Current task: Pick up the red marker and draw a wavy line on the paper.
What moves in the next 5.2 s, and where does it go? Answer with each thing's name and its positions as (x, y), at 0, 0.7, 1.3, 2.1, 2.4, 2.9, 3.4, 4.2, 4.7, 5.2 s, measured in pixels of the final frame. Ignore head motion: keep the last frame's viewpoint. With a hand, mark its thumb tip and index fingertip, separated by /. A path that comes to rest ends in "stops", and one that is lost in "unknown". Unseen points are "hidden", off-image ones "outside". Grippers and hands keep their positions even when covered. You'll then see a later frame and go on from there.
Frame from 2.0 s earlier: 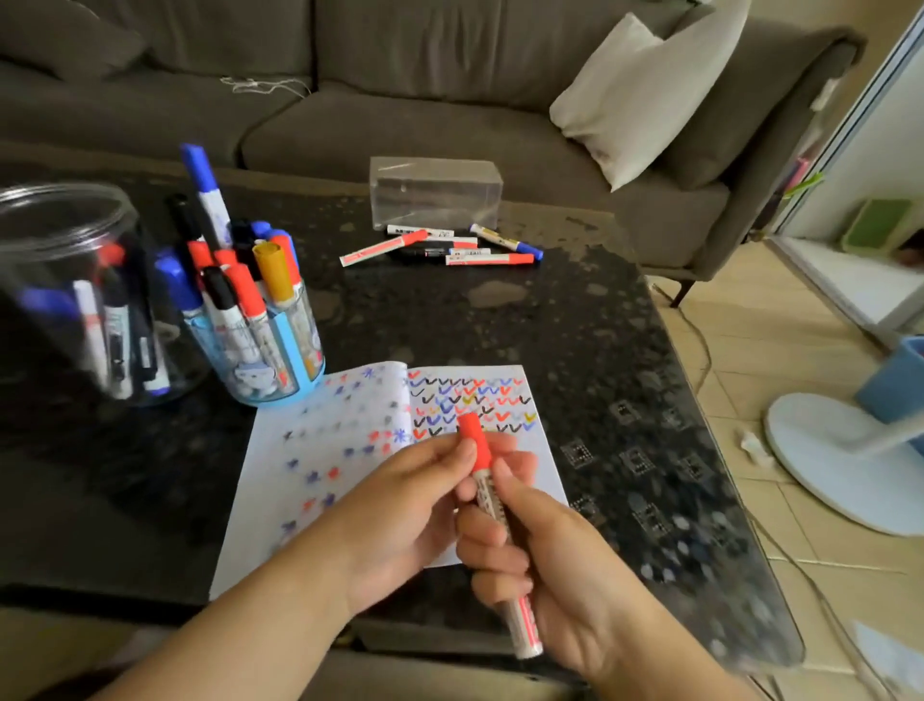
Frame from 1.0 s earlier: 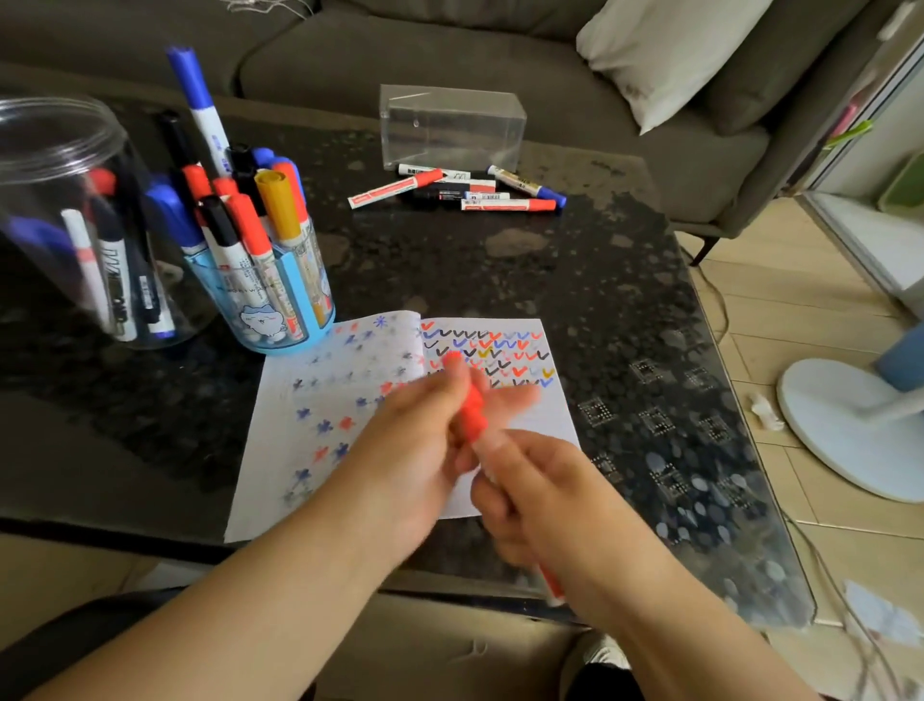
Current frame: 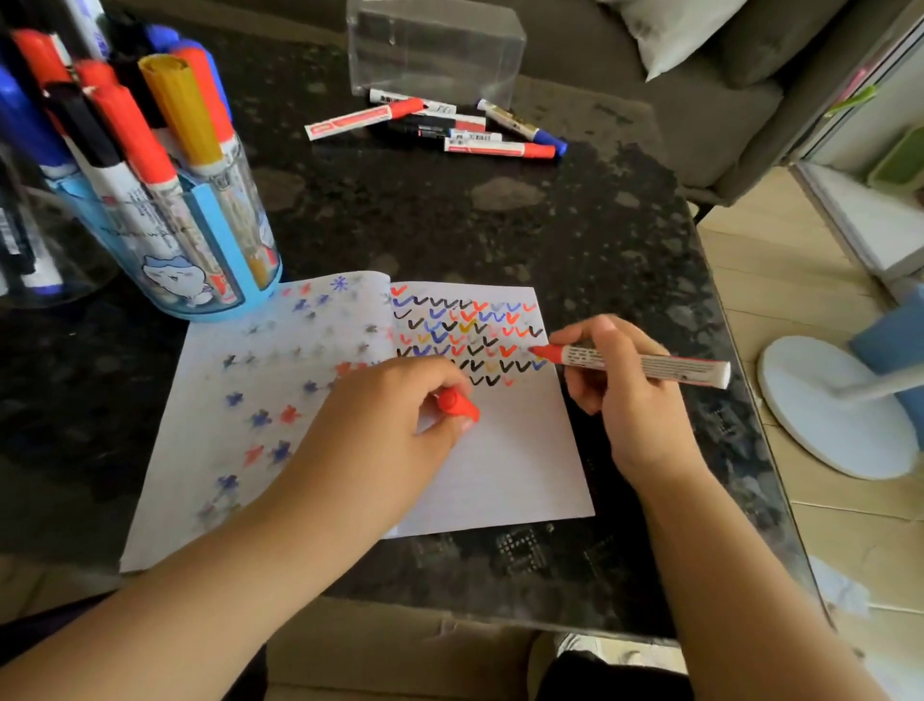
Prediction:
red marker with white barrel: (635, 366) (638, 369) (662, 367) (596, 340) (535, 332) (478, 323) (170, 319) outside outside outside
red marker cap: (456, 405) (461, 418) (458, 412) (435, 355) (411, 366) (338, 358) (69, 204) outside outside outside
left hand: (476, 420)/(480, 401) (469, 444)/(471, 423) (480, 426)/(481, 412) (407, 360)/(443, 352) (385, 358)/(404, 383) (269, 356)/(352, 370) outside/(51, 193) outside outside (256, 259)/(253, 223)
right hand: (587, 318)/(553, 353) (558, 349)/(595, 383) (589, 333)/(615, 371) (508, 298)/(537, 354) (503, 249)/(486, 325) (451, 265)/(501, 324) (167, 301)/(106, 221) outside (15, 101)/outside (371, 240)/(357, 220)

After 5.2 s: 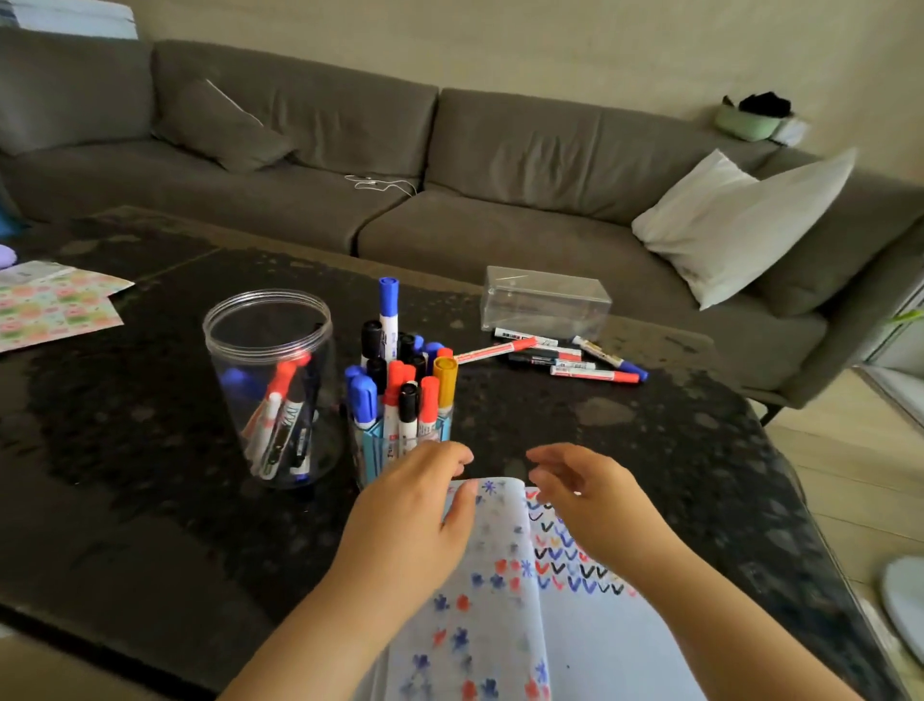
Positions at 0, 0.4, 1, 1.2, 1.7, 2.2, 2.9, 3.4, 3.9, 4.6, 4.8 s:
red marker with white barrel: (595, 373) (595, 373) (595, 373) (595, 373) (597, 389) (690, 589) (618, 611) (683, 681) (652, 657) (822, 633) (784, 605)
red marker cap: (627, 377) (627, 377) (627, 377) (627, 377) (626, 402) (662, 493) (600, 570) (629, 562) (564, 493) (584, 620) (602, 628)
left hand: (474, 486)/(474, 463) (411, 474)/(412, 452) (582, 431)/(586, 399) (586, 415)/(590, 388) (575, 419)/(580, 398) (602, 515)/(613, 524) (613, 542)/(633, 559) (635, 563)/(669, 590) (574, 474)/(601, 508) (605, 632)/(604, 638) (628, 645)/(614, 627)
right hand: (532, 468)/(518, 450) (451, 442)/(442, 385) (619, 421)/(615, 392) (641, 405)/(643, 373) (614, 397)/(615, 392) (662, 534)/(646, 549) (601, 595)/(593, 638) (661, 585)/(642, 637) (633, 632)/(624, 693) (742, 604)/(738, 587) (738, 547)/(698, 580)

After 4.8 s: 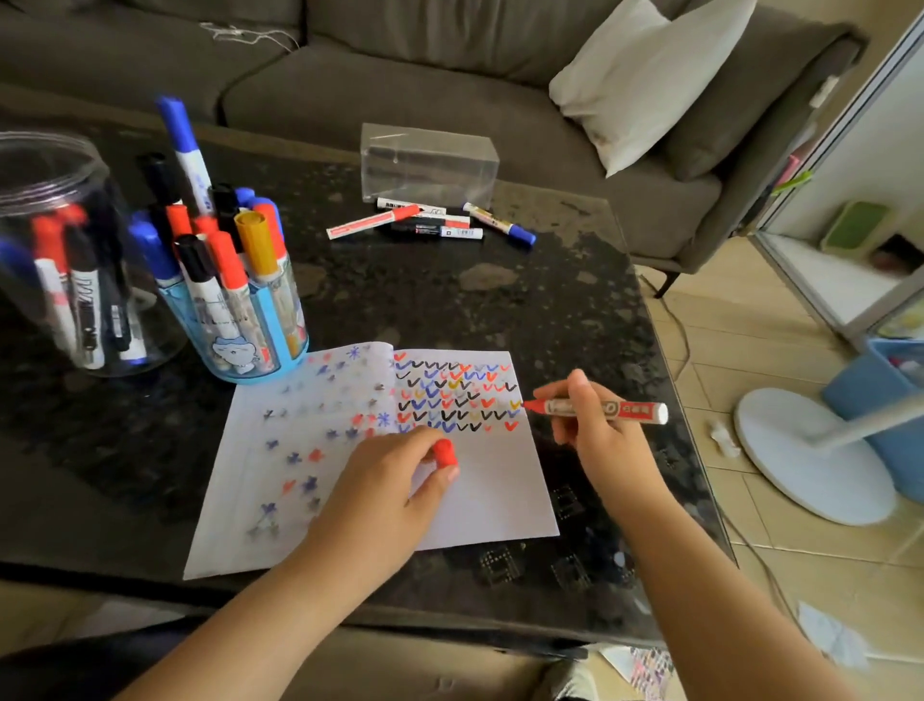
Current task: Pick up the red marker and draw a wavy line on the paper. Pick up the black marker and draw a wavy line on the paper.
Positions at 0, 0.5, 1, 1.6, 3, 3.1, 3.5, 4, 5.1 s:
red marker with white barrel: (596, 411) (593, 413) (595, 413) (613, 398) (432, 428) (423, 425) (284, 410) outside (18, 282)
red marker cap: (443, 454) (453, 466) (453, 467) (428, 414) (333, 451) (335, 437) (252, 389) outside outside
left hand: (461, 462)/(455, 452) (461, 469)/(452, 475) (459, 471)/(453, 481) (435, 416)/(445, 411) (320, 443)/(340, 474) (331, 433)/(343, 445) (260, 396)/(246, 396) outside (391, 324)/(401, 303)
right hand: (568, 370)/(535, 404) (541, 397)/(562, 423) (550, 404)/(569, 424) (551, 361)/(565, 400) (480, 382)/(520, 424) (465, 384)/(480, 430) (229, 434)/(214, 419) outside (479, 317)/(474, 301)

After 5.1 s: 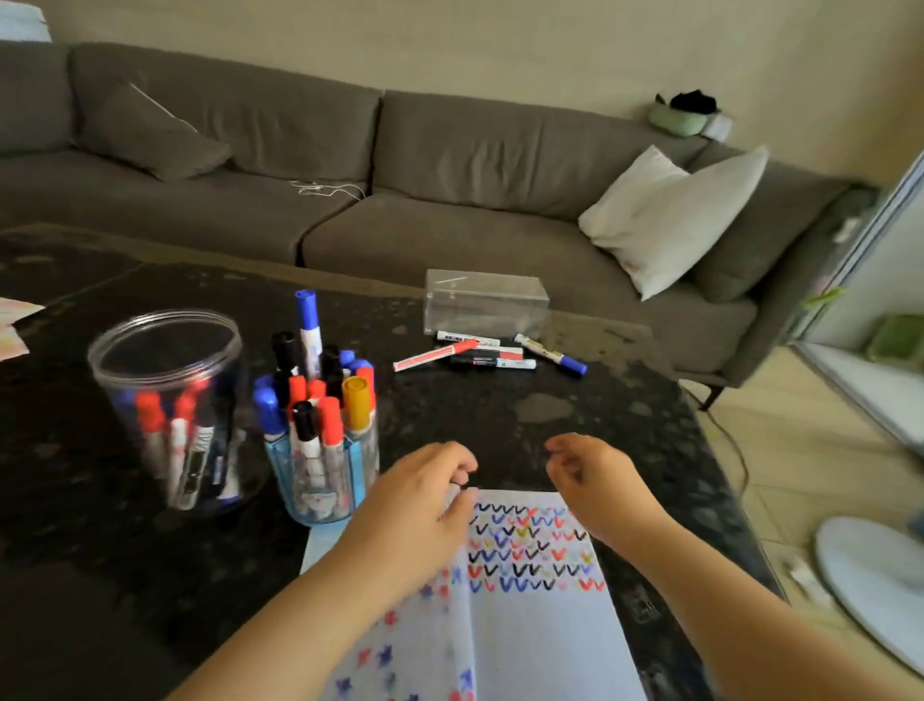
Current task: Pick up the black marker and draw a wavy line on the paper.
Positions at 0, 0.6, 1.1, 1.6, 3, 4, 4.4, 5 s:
black marker with black-and-white barrel: (494, 363) (494, 363) (478, 377) (614, 461) outside (561, 612) (562, 612) (567, 618)
black marker cap: (462, 361) (462, 361) (466, 377) (601, 441) (457, 587) (422, 595) (422, 597) (443, 567)
left hand: (475, 481)/(484, 459) (465, 415)/(463, 399) (469, 424)/(471, 409) (548, 445)/(560, 441) (471, 552)/(469, 551) (431, 568)/(430, 551) (432, 572)/(431, 552) (441, 550)/(454, 552)
right hand: (548, 462)/(540, 443) (487, 366)/(484, 346) (482, 379)/(482, 362) (597, 465)/(583, 460) (572, 625)/(537, 609) (494, 578)/(523, 606) (504, 576)/(535, 607) (518, 563)/(527, 604)

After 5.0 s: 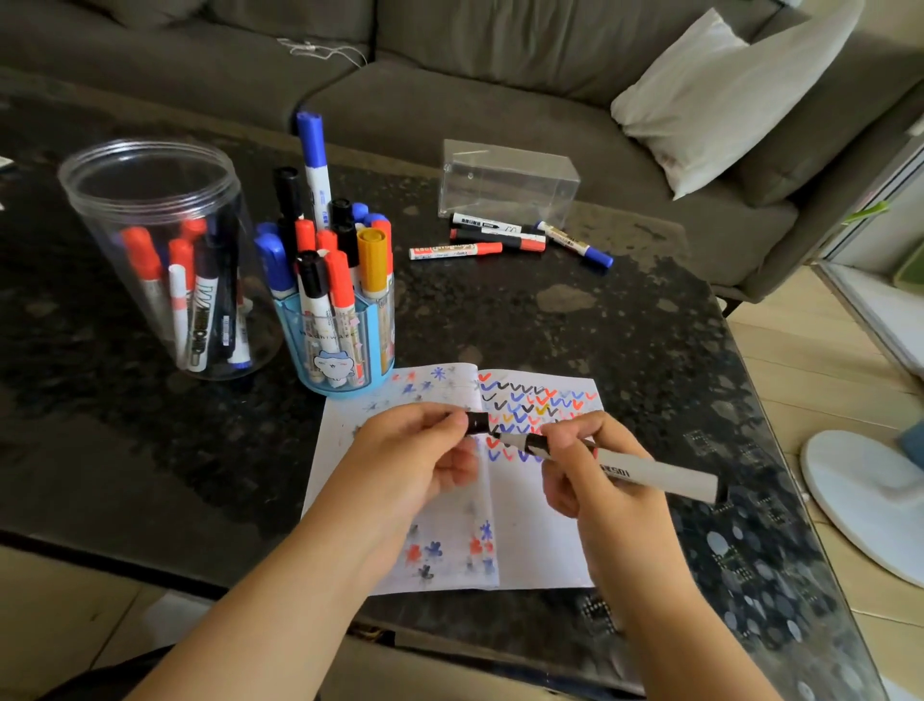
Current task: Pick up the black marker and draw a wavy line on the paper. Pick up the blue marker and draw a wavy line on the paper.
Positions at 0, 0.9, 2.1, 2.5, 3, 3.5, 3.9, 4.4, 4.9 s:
black marker with black-and-white barrel: (614, 465) (626, 437) outside hidden hidden hidden hidden hidden hidden
black marker cap: (471, 423) (526, 478) outside hidden hidden hidden hidden hidden hidden
blue marker with gold-and-white barrel: (575, 244) (575, 244) (575, 244) (575, 244) (575, 244) (575, 244) (575, 244) (608, 250) (624, 435)
blue marker cap: (598, 259) (598, 259) (598, 259) (598, 259) (598, 259) (598, 259) (598, 259) (625, 253) (596, 362)
left hand: (463, 414)/(478, 416) (536, 472)/(550, 501) unknown
right hand: (547, 427)/(556, 463) (573, 412)/(593, 460) outside outside (486, 461)/(477, 451) (647, 348)/(642, 332) (597, 261)/(612, 232) (605, 256)/(611, 248) (606, 383)/(563, 404)

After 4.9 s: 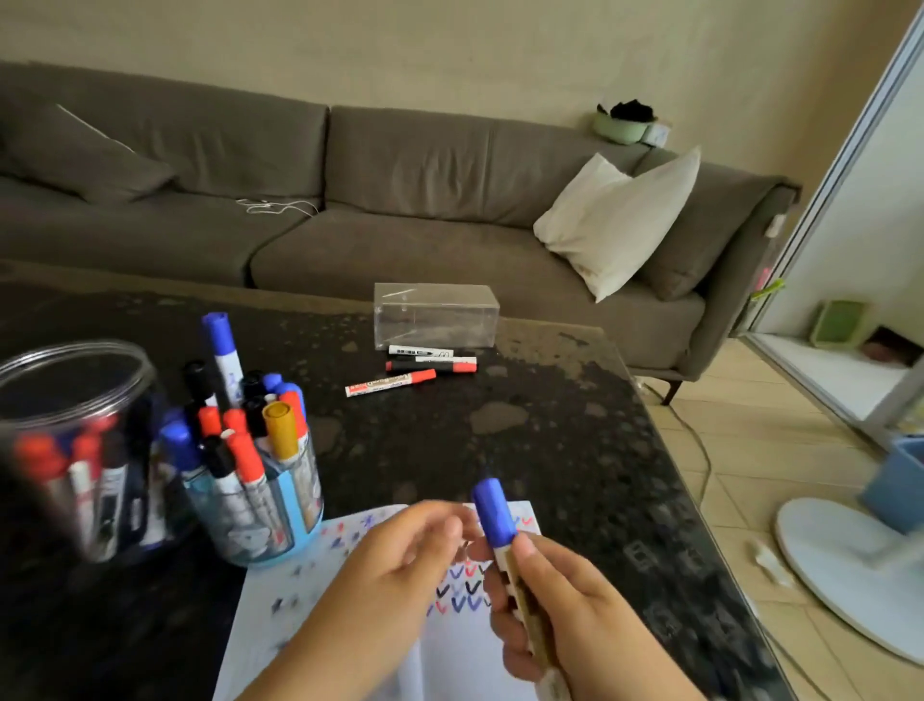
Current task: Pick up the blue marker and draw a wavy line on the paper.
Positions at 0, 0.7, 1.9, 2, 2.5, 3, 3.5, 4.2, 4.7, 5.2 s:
blue marker with gold-and-white barrel: (523, 593) (472, 658) (494, 681) (490, 683) outside (521, 625) (510, 630) (506, 631) (571, 644) (531, 675)
blue marker cap: (494, 512) (455, 567) (461, 554) (462, 564) (403, 575) (366, 610) (369, 606) (365, 610) (406, 603) (431, 668)
left hand: (466, 515)/(478, 522) (462, 548)/(493, 572) (463, 538)/(499, 589) (474, 544)/(502, 563) (416, 549)/(424, 578) (387, 601)/(370, 616) (391, 594)/(382, 586) (389, 598)/(378, 588) (406, 612)/(420, 593) (430, 678)/(449, 652)
right hand: (504, 534)/(467, 561) (468, 579)/(432, 622) (459, 564)/(440, 635) (477, 582)/(456, 658) (515, 699)/outside (469, 601)/(452, 596) (447, 612)/(469, 635) (449, 610)/(473, 639) (546, 611)/(524, 634) (495, 648)/(519, 689)

